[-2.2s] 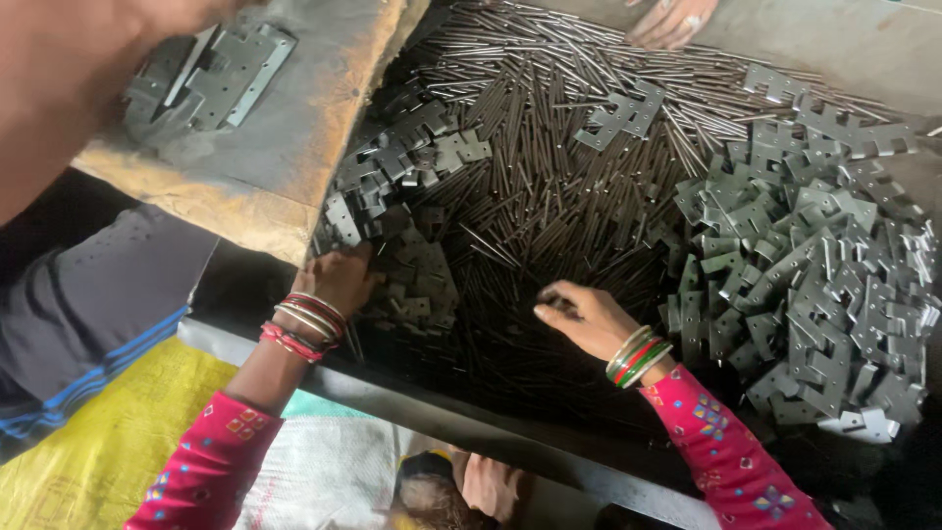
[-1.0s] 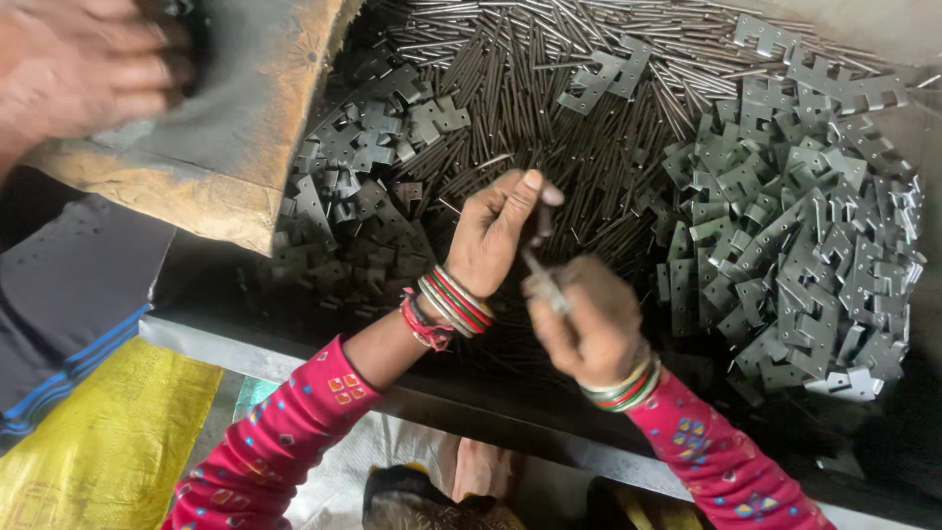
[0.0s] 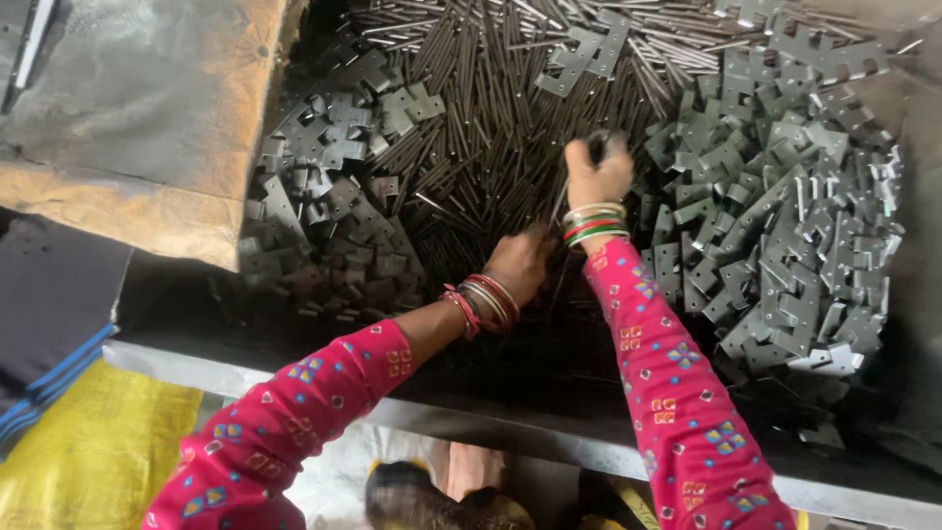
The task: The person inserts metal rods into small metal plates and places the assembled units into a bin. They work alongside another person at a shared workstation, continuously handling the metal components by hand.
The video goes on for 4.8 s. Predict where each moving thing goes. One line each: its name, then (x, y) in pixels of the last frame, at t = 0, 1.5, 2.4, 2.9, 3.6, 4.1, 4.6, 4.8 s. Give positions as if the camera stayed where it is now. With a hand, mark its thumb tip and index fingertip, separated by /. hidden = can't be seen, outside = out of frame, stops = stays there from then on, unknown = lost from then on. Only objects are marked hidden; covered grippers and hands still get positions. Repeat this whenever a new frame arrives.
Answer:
U-shaped metal rod tool: (571, 206) (623, 138) (551, 314) (481, 175) (416, 106) (501, 182) (581, 295) (530, 221)
left hand: (552, 240)/(550, 241) (552, 180)/(532, 179) (562, 316)/(547, 303) (363, 320)/(338, 308) (335, 314)/(315, 313) (337, 316)/(314, 309) (342, 322)/(327, 314) (339, 318)/(320, 313)
right hand: (578, 141)/(587, 141) (639, 56)/(678, 70) (593, 312)/(579, 267) (532, 231)/(541, 169) (448, 123)/(437, 75) (566, 230)/(545, 178) (684, 357)/(653, 289) (612, 276)/(599, 219)

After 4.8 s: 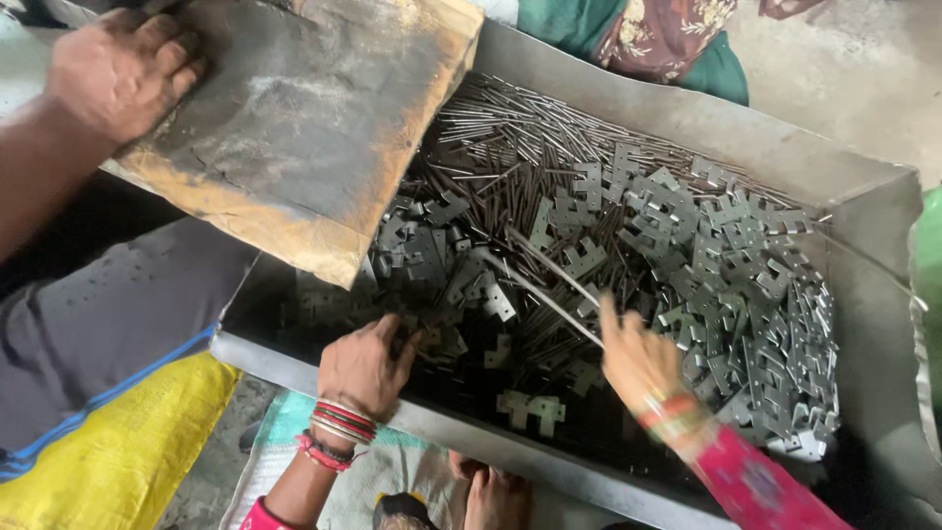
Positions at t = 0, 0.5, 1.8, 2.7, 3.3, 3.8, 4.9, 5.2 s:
U-shaped metal rod tool: (559, 294) (581, 351) (560, 217) (577, 207) (469, 302) (424, 314) (434, 335) (484, 327)
left hand: (418, 340)/(398, 335) (413, 338)/(394, 333) (573, 261)/(566, 207) (572, 244)/(571, 208) (460, 312)/(450, 291) (300, 306)/(302, 286) (315, 306)/(297, 280) (316, 308)/(310, 289)
right hand: (623, 346)/(615, 299) (638, 406)/(628, 359) (621, 233)/(601, 202) (619, 236)/(609, 206) (528, 337)/(515, 314) (502, 322)/(479, 304) (494, 339)/(459, 323) (560, 322)/(521, 305)

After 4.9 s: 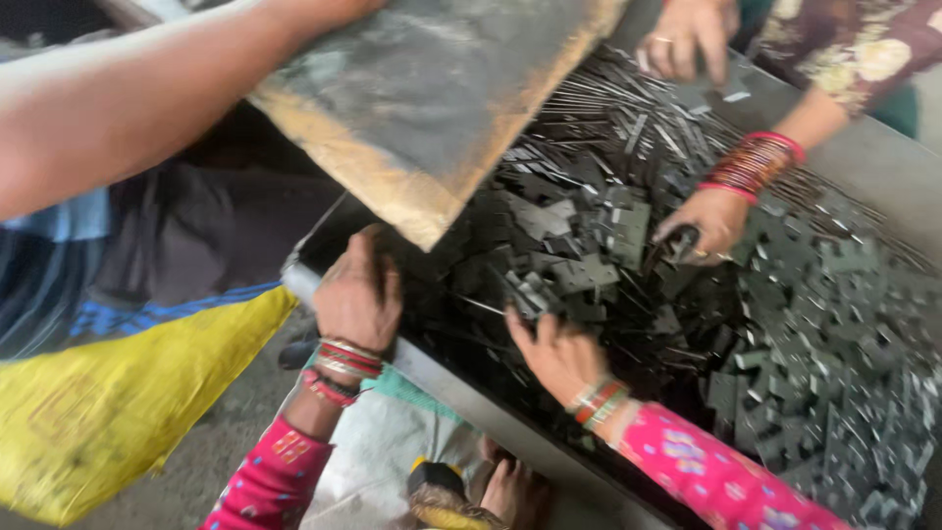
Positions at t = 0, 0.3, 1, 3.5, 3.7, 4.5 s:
U-shaped metal rod tool: (497, 314) (544, 318) (715, 238) outside stops
left hand: (390, 256)/(378, 226) (390, 259)/(388, 238) (406, 254)/(392, 256) unknown
right hand: (553, 331)/(522, 306) (628, 331)/(591, 303) (835, 278)/(808, 241) (716, 442)/(727, 434) (748, 445)/(758, 446) (878, 449)/(885, 425)

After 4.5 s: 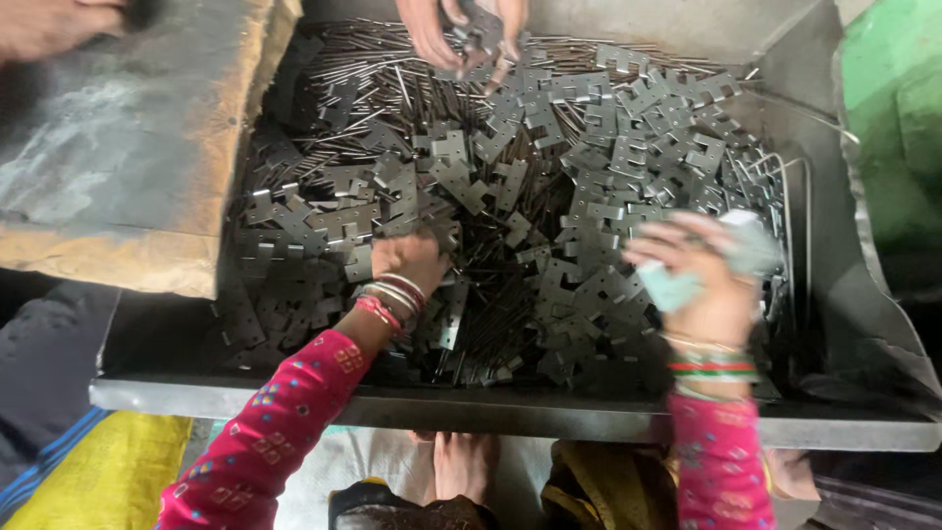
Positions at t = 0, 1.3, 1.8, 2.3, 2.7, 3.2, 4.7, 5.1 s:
notched metal hinge plate: (706, 262) (237, 128) (48, 149) (48, 149) (48, 149) (48, 149) (48, 149) hidden
notched metal hinge plate: (427, 238) (214, 142) (28, 149) (28, 149) (28, 149) (28, 149) (28, 149) hidden
notched metal hinge plate: hidden hidden (533, 268) (602, 257) (492, 235) (601, 233) (75, 146) (75, 146)
notched metal hinge plate: hidden hidden hidden hidden (433, 204) (403, 181) (43, 141) (43, 141)
notched metal hinge plate: hidden hidden hidden hidden hidden hidden (594, 224) (481, 281)
left hand: (449, 260)/(426, 253) (231, 183)/(228, 160) (329, 214)/(315, 191) (431, 240)/(441, 221) (436, 254)/(456, 239) (394, 204)/(383, 174) (403, 257)/(401, 253) (394, 219)/(383, 207)
right hand: (682, 249)/(679, 227) (550, 270)/(563, 247) (556, 272)/(560, 260) (670, 205)/(614, 214) (503, 246)/(504, 231) (610, 192)/(591, 195) (571, 217)/(564, 224) (482, 288)/(486, 274)

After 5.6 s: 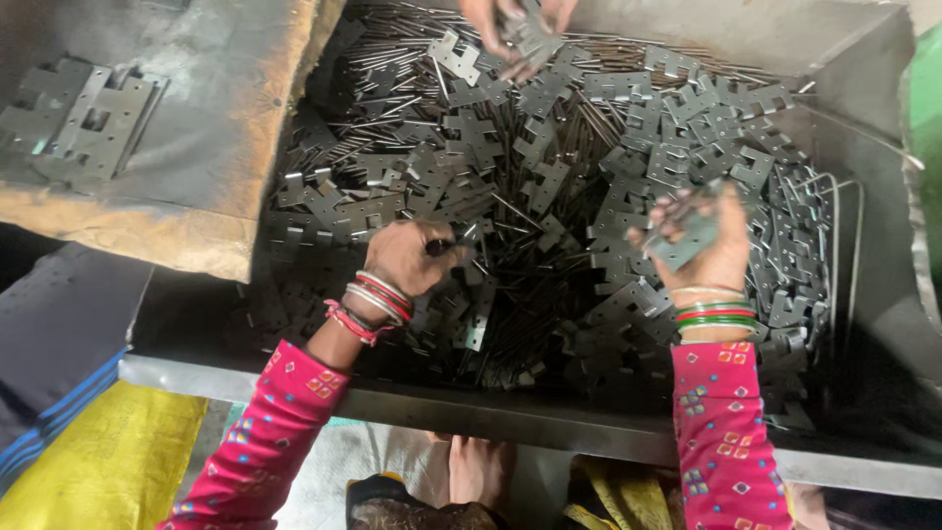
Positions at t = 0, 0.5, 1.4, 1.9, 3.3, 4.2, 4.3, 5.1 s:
notched metal hinge plate: (686, 233) (533, 256) (128, 130) (128, 130) hidden hidden hidden hidden
notched metal hinge plate: (459, 244) (474, 233) (90, 121) (90, 121) hidden hidden hidden hidden
notched metal hinge plate: hidden hidden (621, 187) (677, 232) (471, 226) (128, 54) (128, 54) hidden
notched metal hinge plate: hidden hidden hidden hidden hidden (729, 163) (762, 170) (633, 191)
left hand: (460, 252)/(454, 242) (487, 268)/(483, 236) (315, 180)/(289, 155) (442, 220)/(445, 200) (450, 251)/(457, 214) (370, 202)/(377, 178) (404, 231)/(413, 208) (409, 254)/(414, 231)
right hand: (693, 202)/(677, 206) (528, 236)/(512, 232) (654, 186)/(661, 190) (734, 194)/(668, 194) (601, 225)/(613, 205) (738, 205)/(740, 199) (748, 210)/(749, 199) (597, 200)/(598, 200)

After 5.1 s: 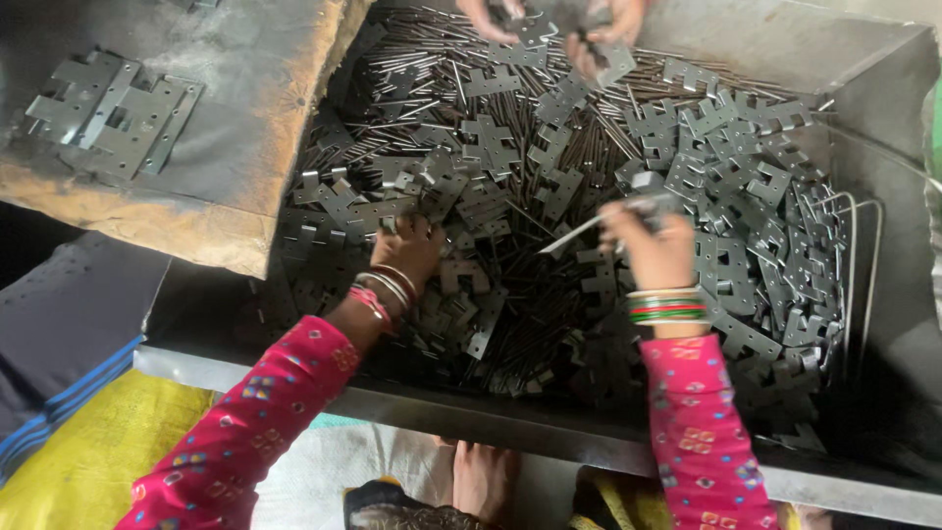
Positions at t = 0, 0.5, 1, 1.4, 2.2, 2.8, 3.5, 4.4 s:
notched metal hinge plate: (651, 203) (631, 245) (482, 228) (191, 78) hidden hidden hidden hidden
notched metal hinge plate: (405, 218) (397, 209) (466, 225) (168, 77) hidden hidden hidden hidden
notched metal hinge plate: hidden hidden hidden hidden (685, 245) (691, 221) (501, 246) (160, 124)
notched metal hinge plate: hidden hidden hidden hidden (456, 237) (471, 197) (485, 242) (128, 121)
thin metal hinge pin: (574, 233) (606, 251) hidden hidden hidden hidden hidden hidden
thin metal hinge pin: hidden hidden hidden hidden hidden (608, 235) (522, 219) hidden
left hand: (420, 256)/(426, 234) (408, 208)/(410, 200) (465, 257)/(464, 218) (173, 121)/(146, 53) (459, 269)/(467, 249) (429, 182)/(455, 190) (484, 256)/(481, 238) (385, 211)/(368, 194)
right hand: (613, 211)/(613, 211) (608, 226)/(597, 222) (512, 242)/(506, 243) (610, 270)/(614, 266) (661, 236)/(652, 219) (661, 216)/(651, 225) (580, 249)/(595, 245) (752, 229)/(751, 218)

